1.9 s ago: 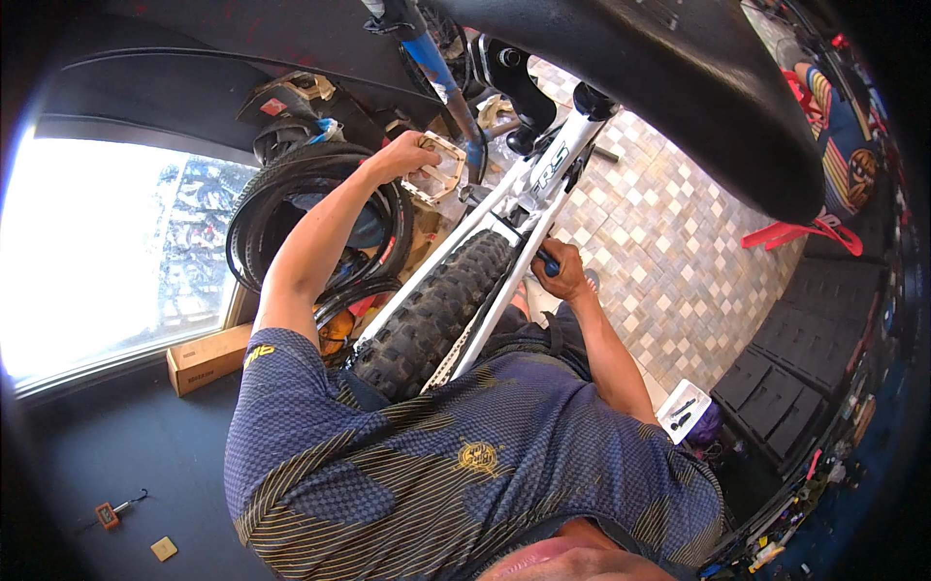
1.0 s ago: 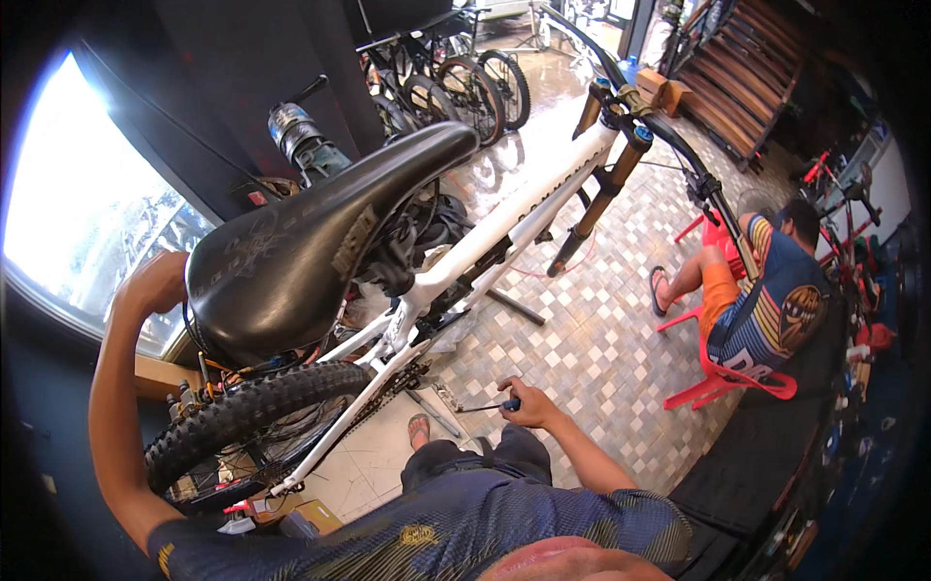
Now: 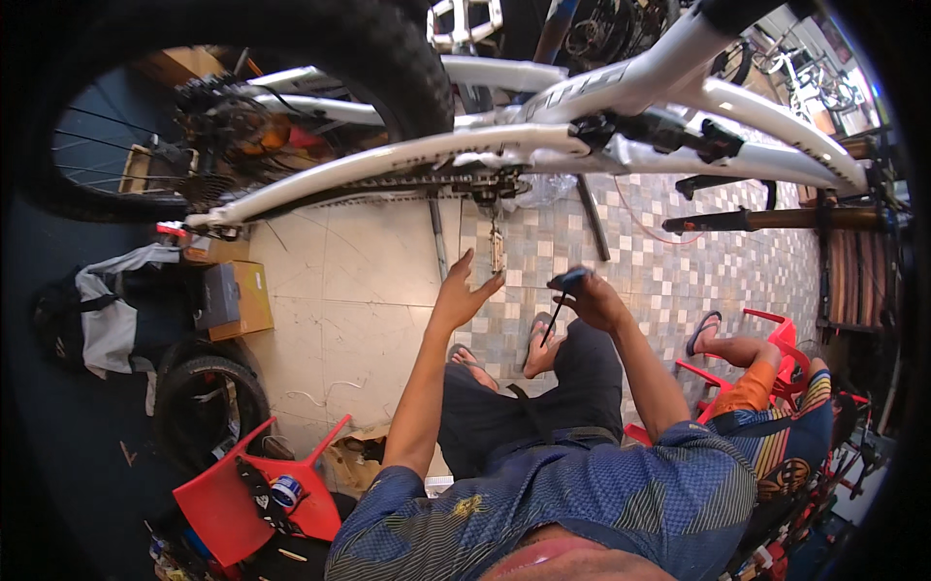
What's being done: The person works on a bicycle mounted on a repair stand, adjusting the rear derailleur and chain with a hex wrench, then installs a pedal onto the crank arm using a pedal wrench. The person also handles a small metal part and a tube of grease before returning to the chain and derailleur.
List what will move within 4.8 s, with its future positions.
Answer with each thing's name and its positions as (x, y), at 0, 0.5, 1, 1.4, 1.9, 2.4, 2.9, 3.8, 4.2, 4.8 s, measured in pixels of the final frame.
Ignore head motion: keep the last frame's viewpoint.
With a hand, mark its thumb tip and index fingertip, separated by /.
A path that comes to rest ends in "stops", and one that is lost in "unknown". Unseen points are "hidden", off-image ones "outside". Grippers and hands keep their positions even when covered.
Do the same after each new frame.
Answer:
large blue T-handle hex wrench: (567, 283) (533, 188) (491, 175) (484, 174) (487, 175) (489, 177) (497, 187) (497, 189) (499, 173) (520, 146)
metal platform pedal: (496, 250) (496, 250) (498, 251) (490, 245) (500, 250) (504, 250) (497, 249) (499, 251) (516, 252) (519, 253)
metal platform pedal: (464, 20) hidden hidden hidden hidden hidden hidden hidden hidden (471, 129)
black crankset: (487, 189) (487, 189) (485, 188) (470, 174) (479, 188) (482, 187) (475, 183) (469, 187) (485, 196) (503, 211)
bicycle chain: (349, 196) (349, 196) (349, 196) (349, 196) (349, 196) (349, 196) (349, 196) (349, 196) (349, 196) (380, 192)
left hand: (499, 280)/(472, 250) (480, 222)/(480, 199) (478, 202)/(483, 191) (470, 198)/(474, 188) (489, 201)/(483, 183) (514, 201)/(496, 171) (502, 203)/(488, 176) (496, 207)/(482, 178) (521, 203)/(503, 174) (520, 250)/(501, 238)
right hand: (588, 274)/(568, 274) (535, 194)/(539, 194) (494, 172)/(502, 172) (485, 177)/(493, 174) (491, 179)/(491, 179) (493, 179)/(491, 179) (618, 104)/(619, 105) (594, 147)/(562, 133) (524, 159)/(507, 168) (531, 147)/(520, 156)

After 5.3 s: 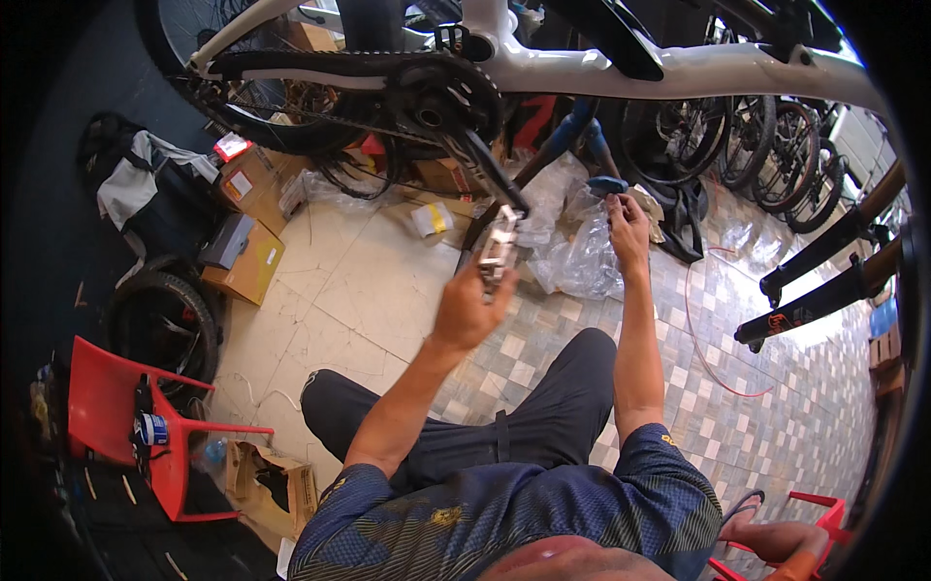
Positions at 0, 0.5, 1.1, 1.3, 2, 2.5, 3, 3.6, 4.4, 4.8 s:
large blue T-handle hex wrench: (608, 186) (596, 196) (569, 156) (561, 145) (523, 150) (523, 148) (525, 151) (501, 152) (529, 173) (523, 151)
metal platform pedal: (498, 250) (304, 47) (267, 98) (265, 94) (269, 61) (268, 67) (259, 73) (272, 41) (262, 44) (268, 60)
metal platform pedal: (452, 39) (513, 109) hidden hidden hidden hidden hidden (527, 109) stops
bicycle chain: (332, 94) (355, 113) (358, 105) (359, 107) (358, 120) (361, 123) (361, 121) (348, 109) (342, 120) (336, 121)
left hand: (513, 274)/(505, 253) (286, 31)/(298, 8) (235, 110)/(248, 92) (237, 112)/(247, 95) (247, 82)/(254, 57) (253, 52)/(251, 54) (263, 49)/(256, 64) (515, 118)/(494, 111) (523, 130)/(475, 117) (515, 125)/(481, 111)
right hand: (609, 197)/(605, 201) (595, 210)/(593, 213) (583, 175)/(586, 160) (576, 158)/(574, 144) (544, 159)/(542, 154) (561, 155)/(562, 155) (550, 164)/(569, 165) (529, 167)/(535, 169) (652, 69)/(633, 75) (541, 111)/(547, 128)

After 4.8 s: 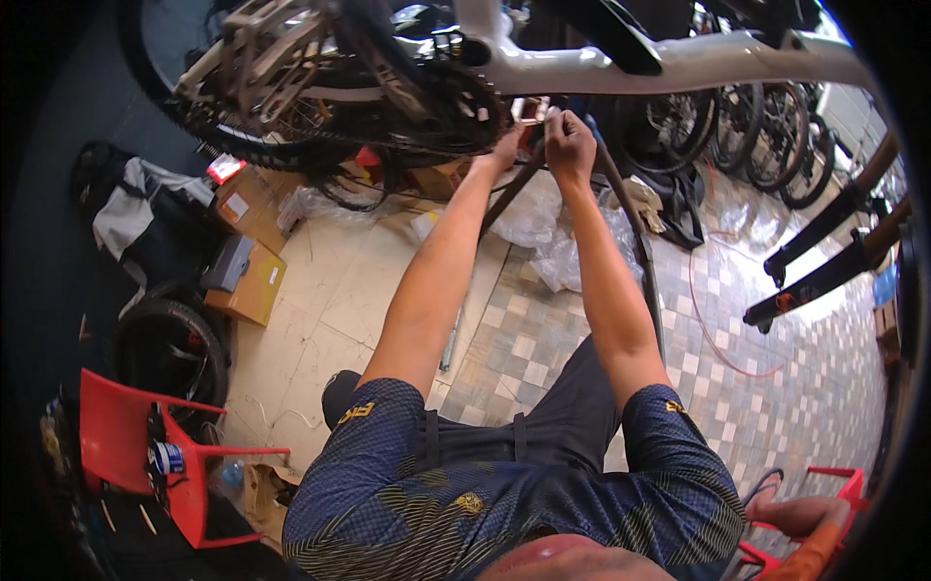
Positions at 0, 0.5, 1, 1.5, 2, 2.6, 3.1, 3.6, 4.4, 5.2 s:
large blue T-handle hex wrench: (534, 151) hidden hidden hidden (628, 436) (679, 483) (612, 497) (538, 476) (552, 522) (168, 564)
metal platform pedal: (269, 73) outside (450, 63) (432, 14) (621, 166) (568, 283) (426, 239) (414, 114) (493, 100) hidden
black crankset: (441, 112) (509, 84) (426, 77) (432, 92) (526, 163) (564, 206) (529, 178) (472, 111) (510, 112) hidden
rear bicycle wheel with knobby tire: (247, 65) (247, 65) (252, 26) (244, 18) (286, 46) (379, 75) (403, 65) (350, 36) (340, 2) (340, 2)
bicycle chain: (342, 131) (359, 86) (264, 89) (244, 74) (322, 121) (398, 178) (388, 160) (323, 104) (352, 113) hidden
left hand: (523, 125)/(487, 112) (449, 163)/(464, 171) (352, 107)/(386, 110) (529, 15)/(487, 134) (672, 204)/(601, 206) (576, 300)/(555, 286) (415, 248)/(402, 242) (279, 108)/(327, 129) (285, 567)/outside outside
right hand: (550, 110)/(556, 127) (507, 146)/(517, 142) (505, 260)/(533, 258) (532, 448)/(578, 446) (604, 444)/(636, 457) (654, 494)/(685, 507) (575, 517)/(628, 520) (510, 508)/(583, 486) (523, 551)/(561, 537) outside/(177, 561)

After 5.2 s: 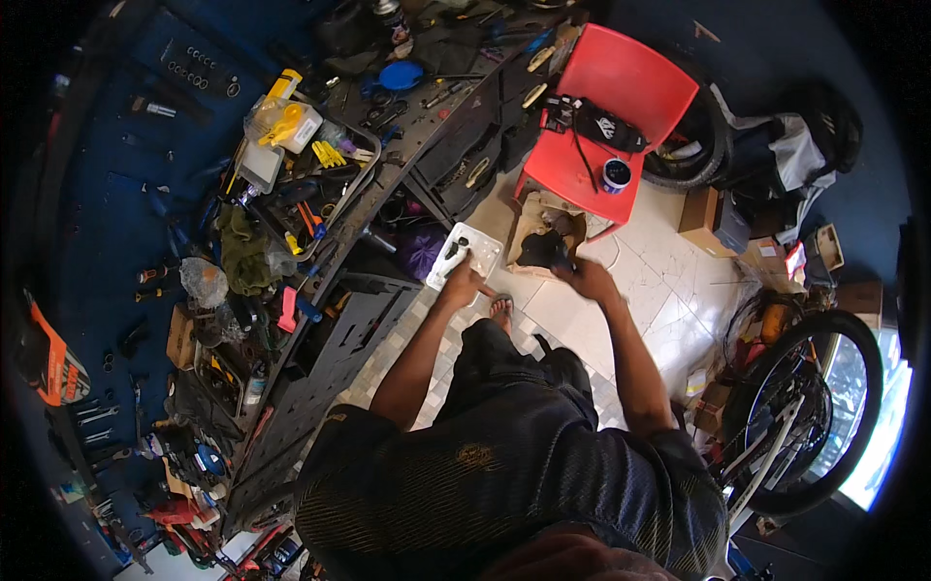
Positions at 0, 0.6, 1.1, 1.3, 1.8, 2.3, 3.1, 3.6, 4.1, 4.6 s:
large blue T-handle hex wrench: (564, 266) (409, 122) hidden hidden hidden hidden hidden hidden hidden hidden
small black chain guide: (463, 241) (463, 241) (463, 241) (463, 241) (455, 239) (466, 249) (509, 276) (523, 299) stops
left hand: (471, 277)/(457, 249) (467, 327)/(466, 304) (493, 299)/(493, 293) (474, 277)/(473, 274) (462, 244)/(456, 233) (470, 257)/(459, 247) (514, 283)/(507, 280) (461, 272)/(452, 260) (473, 269)/(465, 257) (487, 281)/(485, 284)
right hand: (548, 269)/(561, 261) (424, 137)/(416, 118) (517, 213)/(518, 203) (525, 270)/(525, 263) (533, 316)/(535, 311) (529, 311)/(530, 306) (513, 287)/(509, 269) (527, 302)/(523, 294) stops

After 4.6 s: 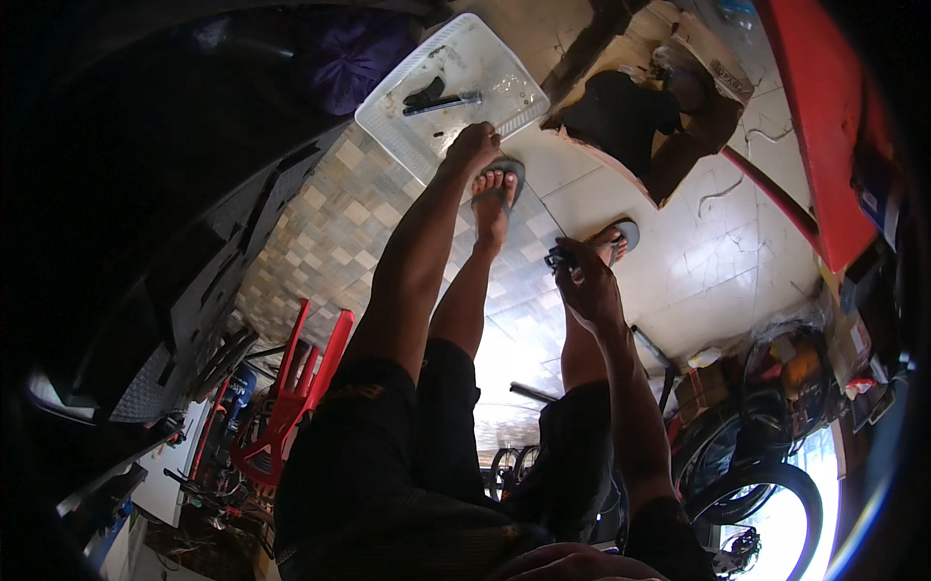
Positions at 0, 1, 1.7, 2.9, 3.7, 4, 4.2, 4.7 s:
small black chain guide: (560, 260) outside hidden (598, 312) hidden hidden hidden hidden
left hand: (498, 133)/(492, 133) (641, 518)/(694, 465) outside (582, 319)/(579, 309) unknown
right hand: (564, 266)/(566, 240) (693, 490)/(727, 449) outside (660, 143)/(666, 136) outside unknown

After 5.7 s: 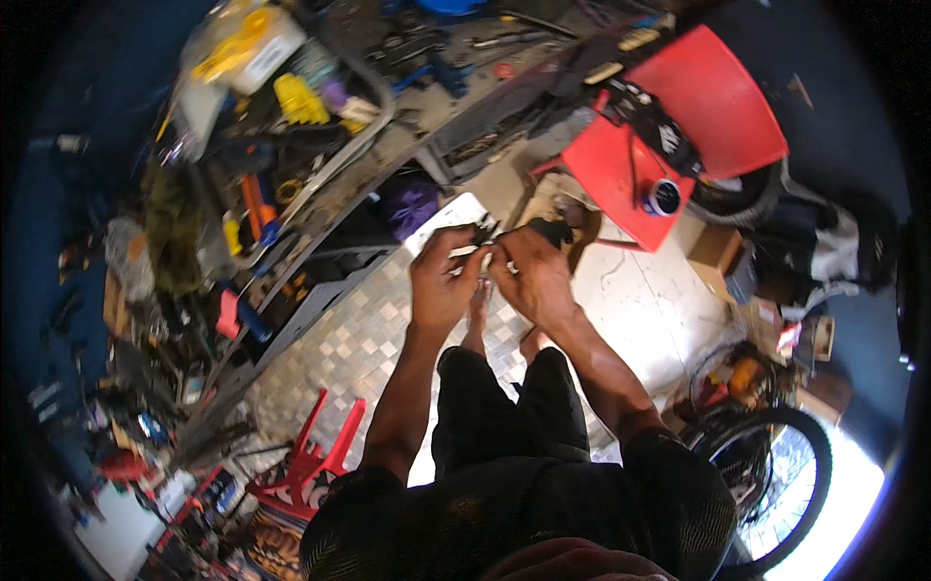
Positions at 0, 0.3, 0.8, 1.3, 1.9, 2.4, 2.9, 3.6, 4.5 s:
small black chain guide: (483, 232) (502, 240) (504, 231) (541, 48) (510, 34) (622, 167) (725, 408) (675, 469) (664, 482)
slim blue T-handle hex wrench: hidden hidden outside outside outside (680, 332) (692, 469) (631, 517) (645, 490)
left hand: (482, 248)/(474, 232) (500, 258)/(497, 234) (517, 245)/(518, 210) (564, 54)/(534, 35) (528, 34)/(497, 15) (632, 155)/(621, 149) (737, 402)/(727, 400) (679, 469)/(678, 465) (661, 486)/(661, 487)
right hand: (494, 257)/(503, 250) (517, 263)/(521, 259) (521, 259)/(530, 255) (641, 130)/(638, 116) outside (669, 338)/(682, 327) (687, 466)/(693, 468) (630, 511)/(632, 515) (651, 497)/(649, 497)

